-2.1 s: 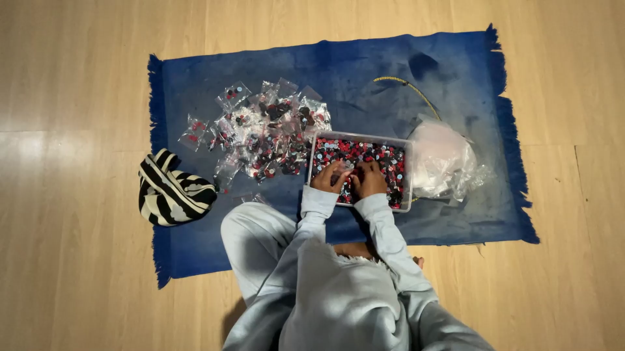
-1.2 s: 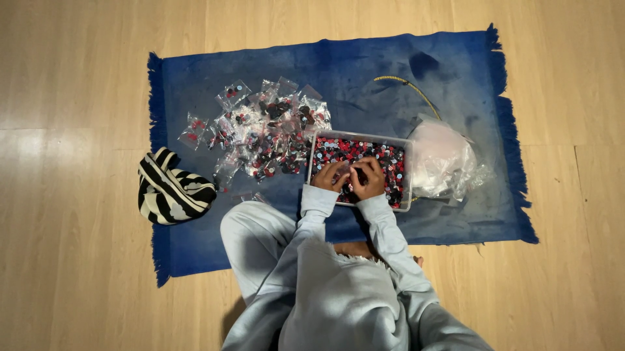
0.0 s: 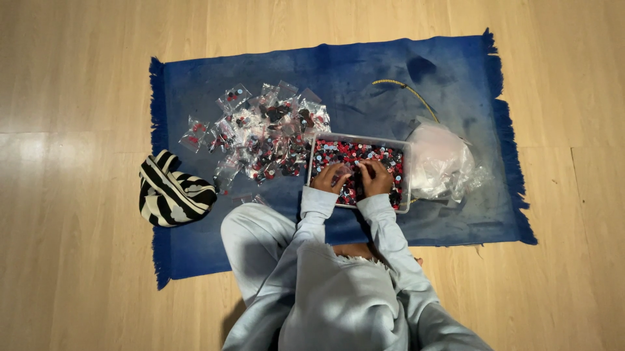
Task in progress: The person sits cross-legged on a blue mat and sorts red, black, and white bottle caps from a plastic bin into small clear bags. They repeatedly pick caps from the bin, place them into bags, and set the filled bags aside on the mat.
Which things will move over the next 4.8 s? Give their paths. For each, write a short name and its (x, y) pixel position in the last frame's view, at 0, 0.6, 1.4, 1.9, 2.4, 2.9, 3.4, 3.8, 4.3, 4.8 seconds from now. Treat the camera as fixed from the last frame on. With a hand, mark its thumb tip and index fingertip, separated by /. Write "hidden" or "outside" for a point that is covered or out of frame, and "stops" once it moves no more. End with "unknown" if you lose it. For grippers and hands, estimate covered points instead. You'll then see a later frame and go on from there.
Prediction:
right hand: (358, 163)/(359, 162) (365, 160)/(360, 158) (355, 165)/(352, 157) (353, 166)/(358, 165) (349, 167)/(353, 160) (347, 167)/(348, 162) (371, 165)/(388, 152) (350, 168)/(350, 167) (355, 161)/(360, 161) (359, 160)/(356, 156)

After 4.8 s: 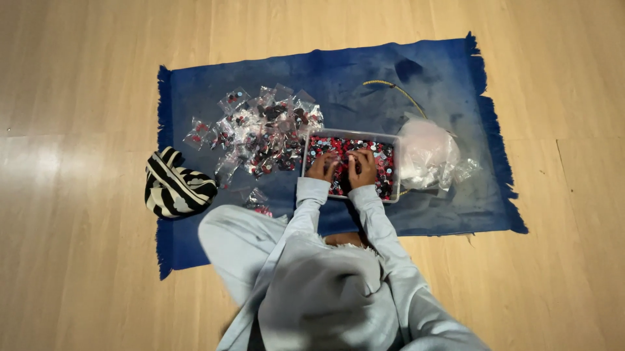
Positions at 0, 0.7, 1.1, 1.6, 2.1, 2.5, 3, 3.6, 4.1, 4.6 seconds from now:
left hand: (339, 162)/(333, 153) (335, 155)/(328, 148) (335, 156)/(328, 149) (343, 163)/(338, 153) (340, 158)/(333, 149) (340, 157)/(333, 149) (342, 162)/(337, 152) (330, 153)/(324, 144) (331, 153)/(324, 144) (338, 157)/(329, 148)
right hand: (352, 155)/(348, 151) (350, 168)/(352, 161) (364, 149)/(364, 141) (343, 155)/(342, 151) (352, 157)/(354, 151) (347, 155)/(350, 150) (346, 151)/(355, 140) (342, 151)/(344, 138) (347, 181)/(345, 174) (360, 160)/(358, 155)

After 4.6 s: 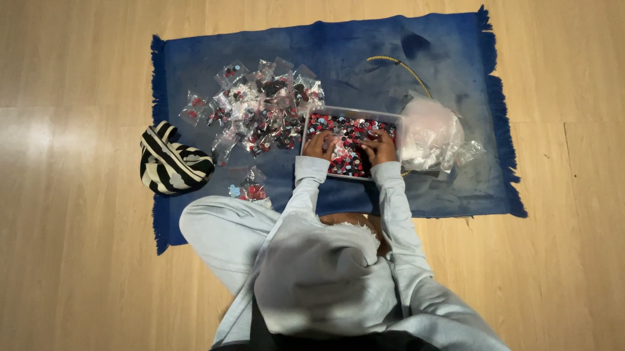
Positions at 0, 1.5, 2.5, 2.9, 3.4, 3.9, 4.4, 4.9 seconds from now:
right hand: (362, 145)/(359, 139) (355, 144)/(356, 134) (346, 137)/(351, 131) (359, 137)/(364, 130) (338, 142)/(342, 136) (350, 135)/(353, 133) (342, 132)/(344, 131) (351, 128)/(349, 124)

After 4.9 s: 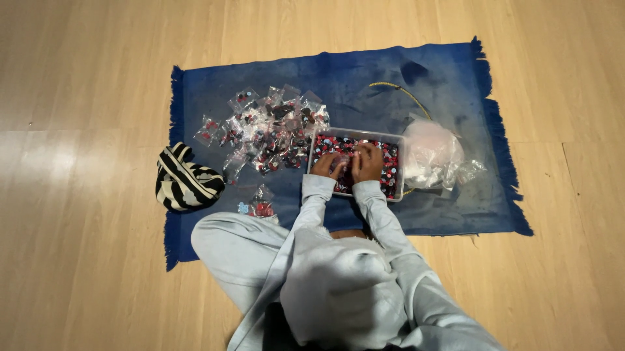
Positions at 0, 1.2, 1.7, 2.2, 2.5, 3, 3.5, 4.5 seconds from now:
left hand: (345, 163)/(340, 154) (340, 158)/(332, 150) (347, 166)/(341, 155) (345, 164)/(341, 154) (346, 164)/(341, 153) (346, 164)/(341, 153) (347, 163)/(340, 154) (329, 155)/(327, 147)
right hand: (356, 151)/(354, 147) (360, 170)/(362, 166) (357, 156)/(359, 154) (367, 158)/(373, 157) (361, 179)/(370, 180) (354, 163)/(357, 154) (352, 167)/(351, 166) (331, 176)/(333, 162)

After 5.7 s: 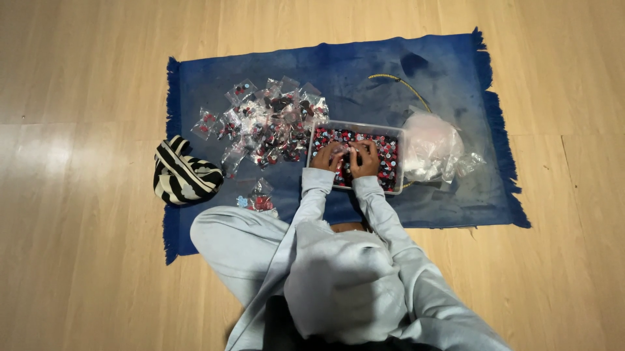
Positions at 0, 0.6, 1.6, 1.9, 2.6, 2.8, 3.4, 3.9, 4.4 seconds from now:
left hand: (346, 152)/(338, 142) (332, 149)/(327, 140) (347, 157)/(343, 145) (343, 152)/(338, 141) (340, 151)/(337, 140) (345, 154)/(341, 143) (329, 147)/(322, 137) (329, 148)/(322, 139) (336, 152)/(329, 142)
right hand: (351, 146)/(349, 141) (339, 164)/(340, 160) (347, 146)/(349, 147) (367, 148)/(375, 145) (346, 153)/(350, 151) (355, 143)/(357, 143) (340, 148)/(342, 141) (345, 178)/(344, 169) (366, 153)/(365, 147)

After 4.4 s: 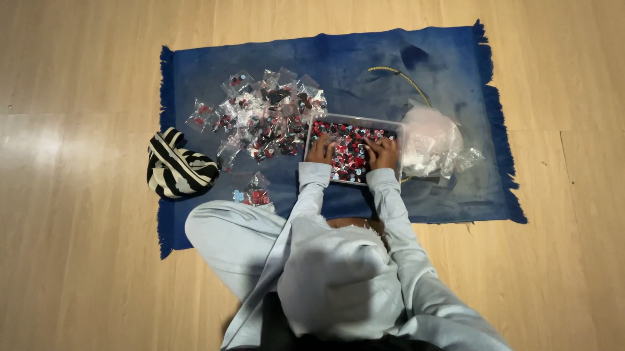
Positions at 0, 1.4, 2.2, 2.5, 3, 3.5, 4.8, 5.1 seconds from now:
small clear plastic bag: (330, 145) (341, 147) stops
left hand: (336, 144)/(329, 134) (349, 155)/(342, 136) (341, 153)/(336, 140) (345, 151)/(336, 141) (344, 153)/(338, 142) (342, 156)/(340, 145) (337, 151)/(343, 138) (337, 152)/(345, 140)
right hand: (366, 145)/(365, 139) (345, 145)/(347, 137) (351, 136)/(356, 126) (370, 155)/(374, 149) (373, 148)/(373, 141) (360, 139)/(369, 130) (363, 146)/(364, 141) (358, 144)/(362, 140)

